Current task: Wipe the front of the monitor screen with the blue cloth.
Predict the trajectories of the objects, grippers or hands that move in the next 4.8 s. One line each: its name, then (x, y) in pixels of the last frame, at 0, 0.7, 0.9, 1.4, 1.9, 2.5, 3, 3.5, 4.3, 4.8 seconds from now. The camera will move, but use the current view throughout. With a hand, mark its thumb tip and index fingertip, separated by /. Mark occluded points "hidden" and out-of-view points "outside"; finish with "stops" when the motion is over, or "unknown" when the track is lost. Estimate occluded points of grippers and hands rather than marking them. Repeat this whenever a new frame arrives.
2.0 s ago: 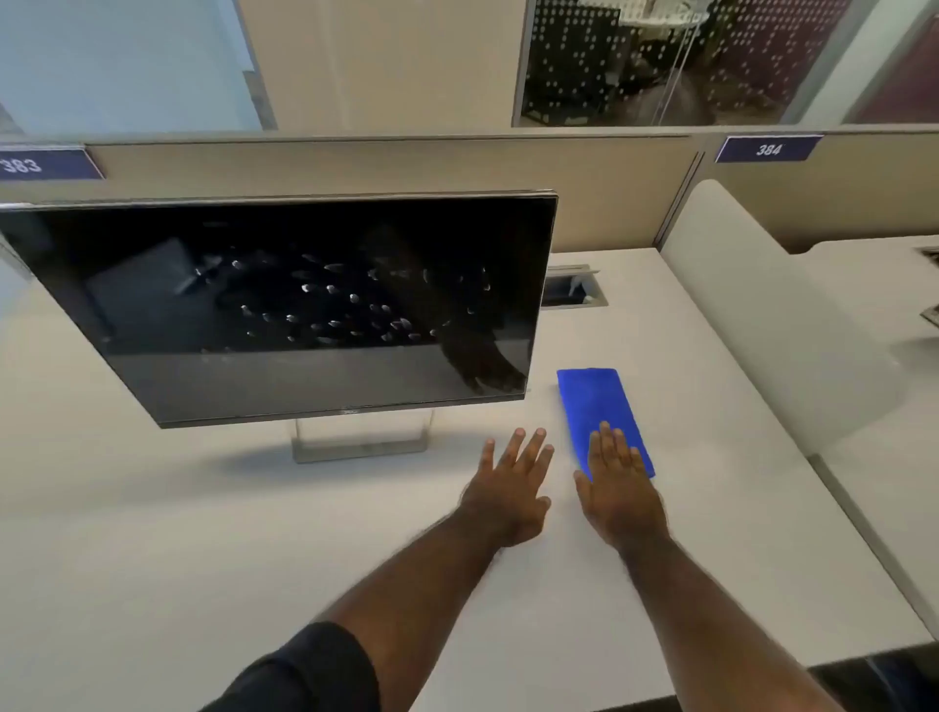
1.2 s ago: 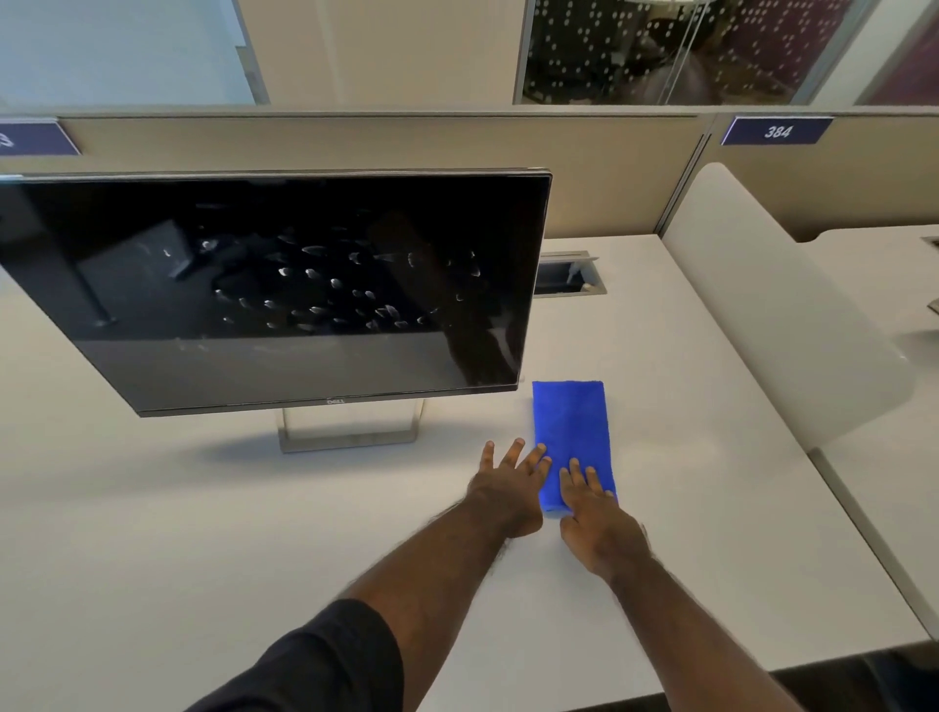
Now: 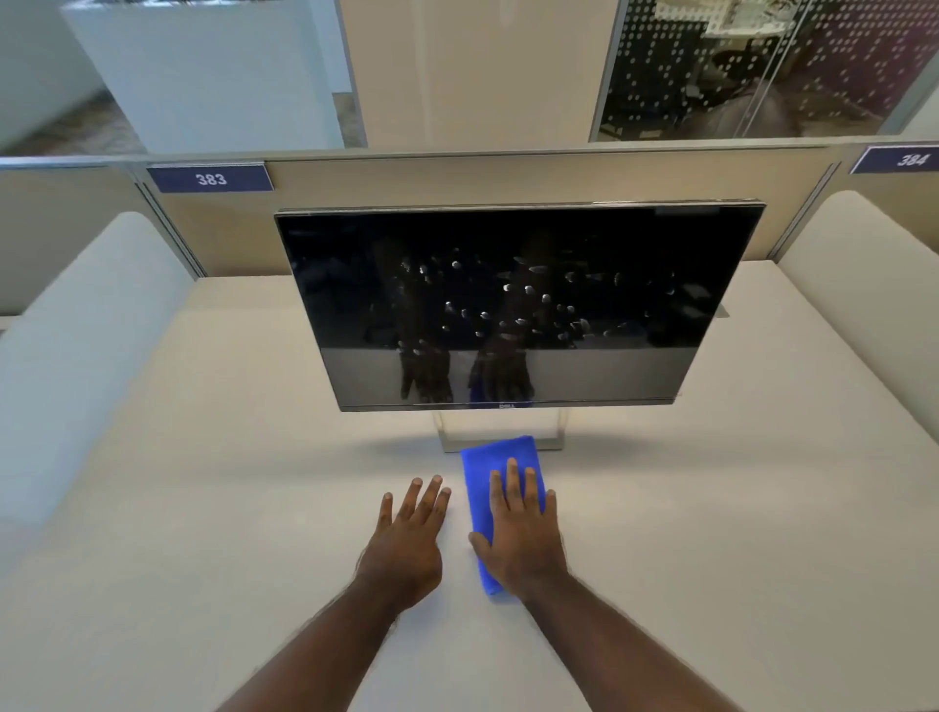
blue cloth: (506, 502) (475, 439) (439, 255) (364, 220) (394, 237) (475, 229) (482, 225) (657, 214) (719, 212) (711, 245)
left hand: (430, 536)/(444, 481) (271, 330)/(245, 271) (282, 263)/(252, 190) (293, 252)/(271, 183) (276, 249)/(265, 187) (306, 237)/(291, 178) (358, 239)/(337, 183) (397, 240)/(374, 179) (447, 240)/(428, 172) (445, 242)/(428, 173)
right hand: (472, 555)/(500, 495) (492, 454)/(484, 383) (452, 297)/(440, 203) (325, 256)/(332, 196) (320, 238)/(345, 196) (441, 226)/(453, 192) (418, 229)/(440, 195) (610, 215)/(619, 187) (676, 254)/(707, 197) (662, 268)/(697, 214)

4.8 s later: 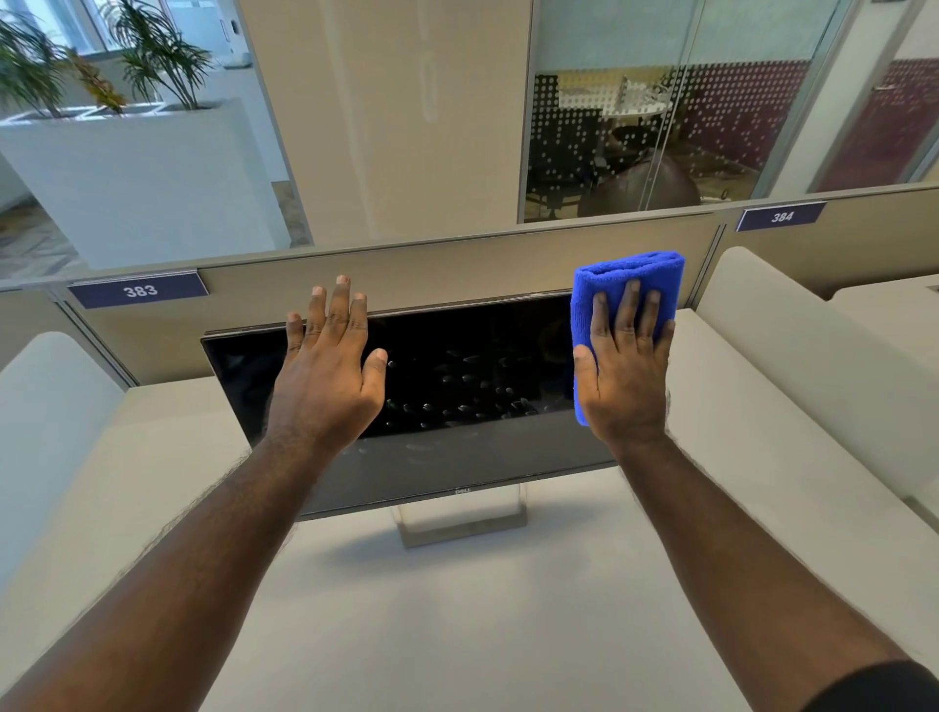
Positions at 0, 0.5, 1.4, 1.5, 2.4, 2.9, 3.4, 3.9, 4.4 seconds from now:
blue cloth: (624, 323) (594, 360) (472, 365) (426, 378) (386, 381) (390, 371) (298, 437) (321, 441) (415, 467)
left hand: (376, 350)/(354, 287) (339, 364)/(315, 298) (274, 379)/(245, 313) (265, 381)/(236, 315) (223, 380)/(199, 319) (205, 369)/(214, 328) (202, 367)/(227, 340) (200, 363)/(211, 328) (230, 372)/(211, 313)
right hand: (585, 347)/(607, 297) (542, 386)/(571, 336) (421, 402)/(440, 342) (386, 417)/(394, 357) (353, 421)/(351, 358) (348, 412)/(353, 349) (281, 482)/(260, 429) (307, 479)/(293, 426) (399, 501)/(409, 455)

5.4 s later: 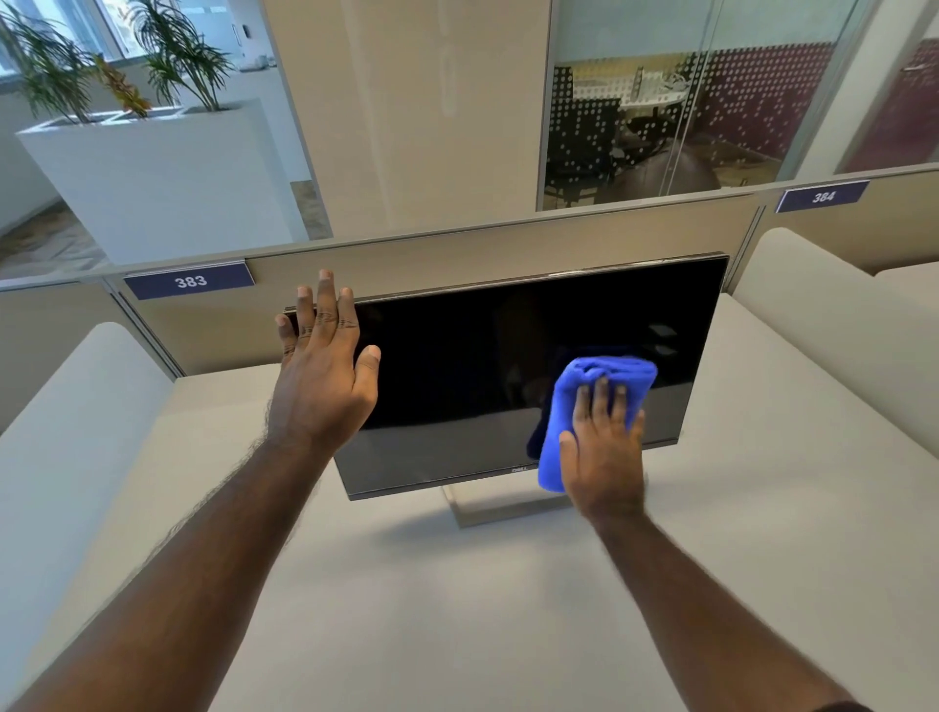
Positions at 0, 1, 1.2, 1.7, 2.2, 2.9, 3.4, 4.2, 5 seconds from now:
blue cloth: (594, 414) (684, 326) (668, 382) (601, 453) (423, 492) (585, 466) (521, 476) (657, 347) (617, 315)
left hand: (369, 347)/(342, 285) (454, 334)/(430, 273) (455, 335)/(431, 273) (433, 343)/(410, 279) (359, 358)/(331, 296) (341, 359)/(312, 297) (377, 351)/(352, 288) (424, 341)/(400, 279) (396, 347)/(372, 282)
right hand: (571, 436)/(589, 396) (648, 349)/(677, 297) (638, 405)/(656, 362) (569, 502)/(572, 448) (399, 552)/(387, 504) (571, 523)/(563, 471) (516, 536)/(506, 484) (619, 378)/(640, 320) (591, 316)/(620, 263)

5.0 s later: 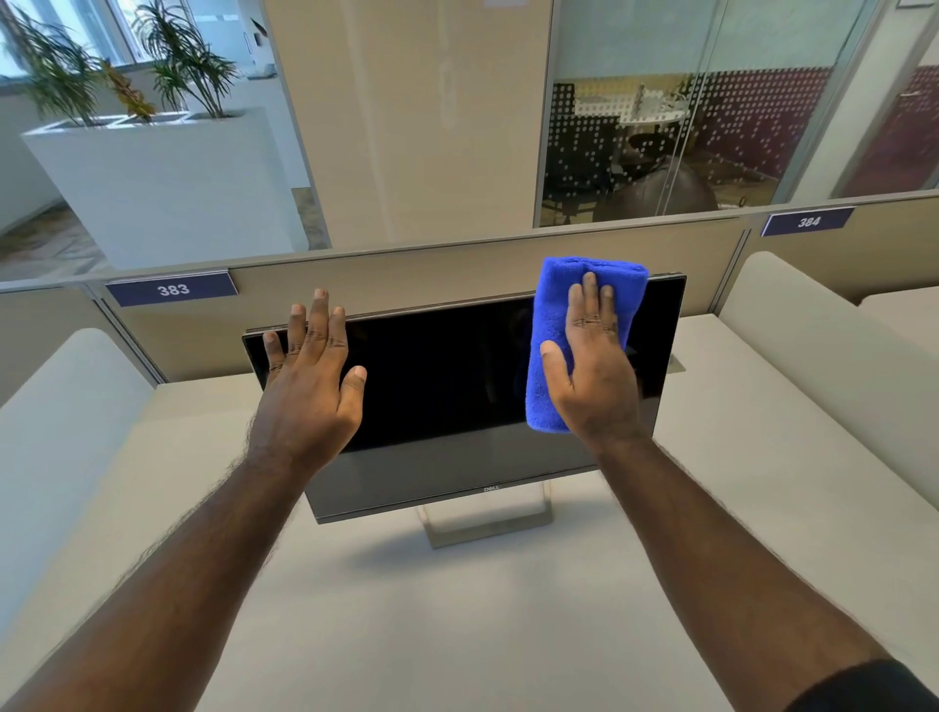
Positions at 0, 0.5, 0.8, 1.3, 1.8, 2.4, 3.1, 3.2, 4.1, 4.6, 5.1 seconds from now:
blue cloth: (581, 341) (525, 349) (584, 340) (615, 334) (490, 359) (490, 355) (293, 388) (256, 395) (227, 412) (269, 476) (284, 481)
left hand: (355, 368)/(334, 303) (346, 367)/(329, 305) (345, 369)/(328, 307) (345, 371)/(328, 309) (346, 373)/(329, 311) (276, 379)/(251, 317) (235, 391)/(237, 349) (222, 391)/(251, 371) (242, 406)/(229, 380) (279, 476)/(281, 439) (296, 491)/(301, 472)
right hand: (554, 341)/(585, 289) (493, 329)/(487, 289) (567, 323)/(572, 271) (603, 309)/(648, 259) (466, 344)/(500, 281) (483, 336)/(507, 285) (263, 383)/(281, 319) (229, 387)/(248, 326) (298, 355)/(299, 305) stops

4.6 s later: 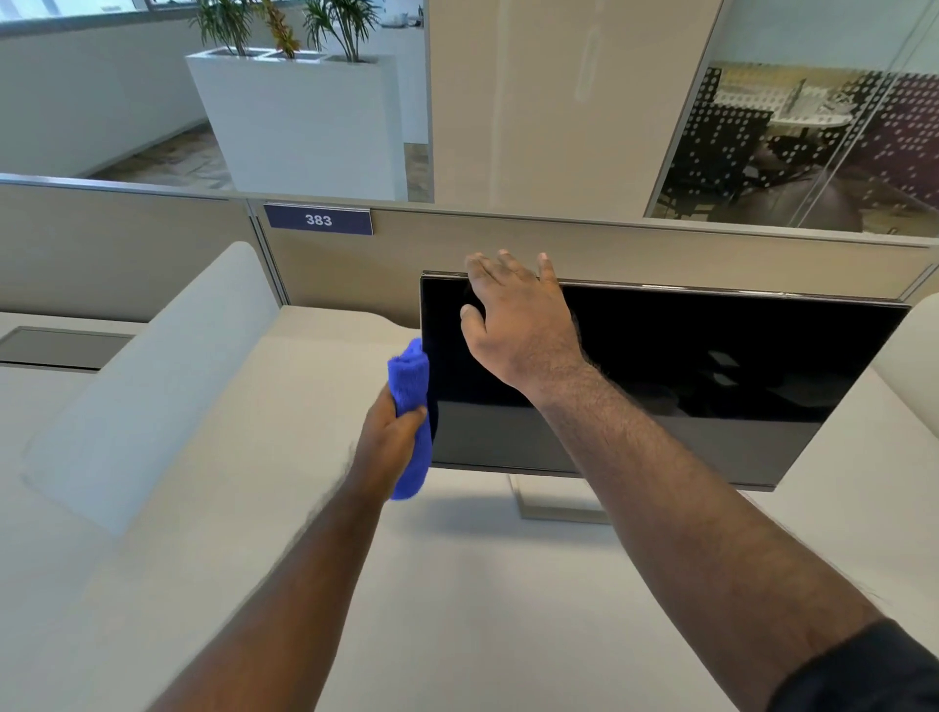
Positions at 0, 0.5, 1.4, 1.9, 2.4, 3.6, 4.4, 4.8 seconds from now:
blue cloth: (411, 411) (416, 419) (478, 517) (637, 495) (515, 501) (739, 500) (708, 369) (797, 388)
left hand: (418, 413)/(428, 378) (425, 431)/(434, 414) (456, 507)/(478, 499) (452, 479)/(460, 415) (454, 474)/(463, 414) (542, 487)/(549, 428) (544, 448)/(540, 389) (530, 423)/(523, 364)
right hand: (469, 303)/(475, 253) (468, 305)/(473, 254) (489, 554)/(492, 476) (601, 530)/(652, 488) (506, 542)/(507, 486) (734, 538)/(758, 493) (651, 395)/(698, 344) (757, 385)/(816, 352)

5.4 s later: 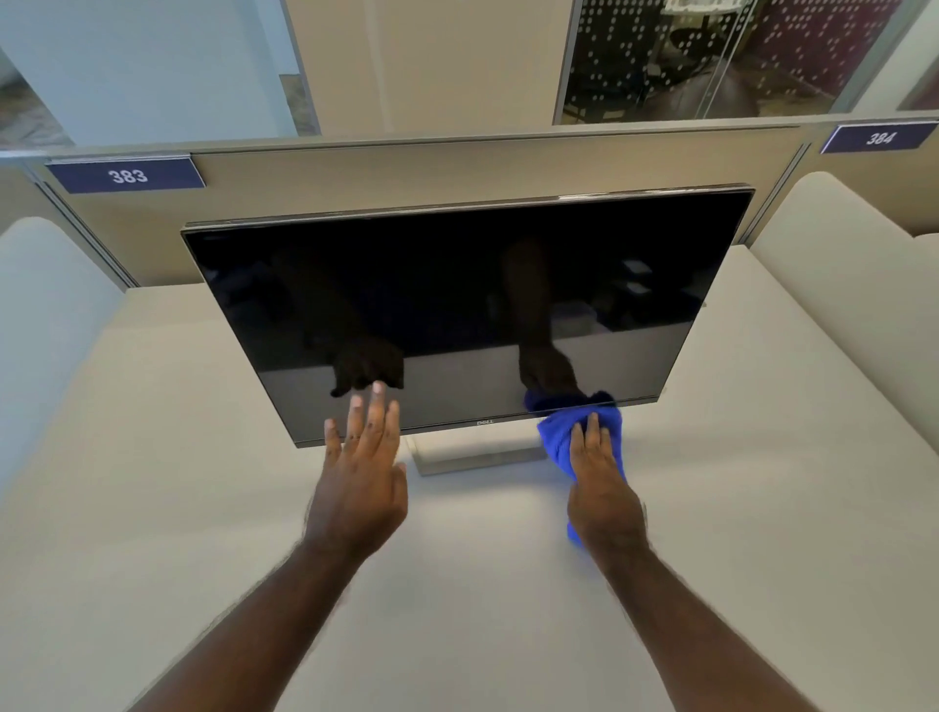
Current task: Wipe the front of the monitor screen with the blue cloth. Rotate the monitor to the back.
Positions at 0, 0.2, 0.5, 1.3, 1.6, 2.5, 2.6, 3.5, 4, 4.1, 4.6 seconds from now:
blue cloth: (584, 455) (556, 485) (495, 491) (556, 480) (569, 455) (429, 482) (450, 486) (700, 581) stops
left hand: (398, 464)/(390, 402) (421, 511)/(419, 456) (414, 506)/(414, 454) (428, 504)/(421, 453) (429, 503)/(421, 454) (372, 529)/(361, 483) (373, 529)/(363, 483) (419, 437)/(423, 362) (438, 258)/(418, 181) stops
right hand: (588, 501)/(583, 428) (550, 488)/(537, 431) (476, 504)/(457, 450) (533, 484)/(520, 434) (540, 447)/(537, 412) (400, 485)/(396, 442) (416, 494)/(408, 448) (613, 459)/(626, 398) (526, 256)/(540, 170) (527, 260)/(537, 177) (529, 233)/(528, 184)

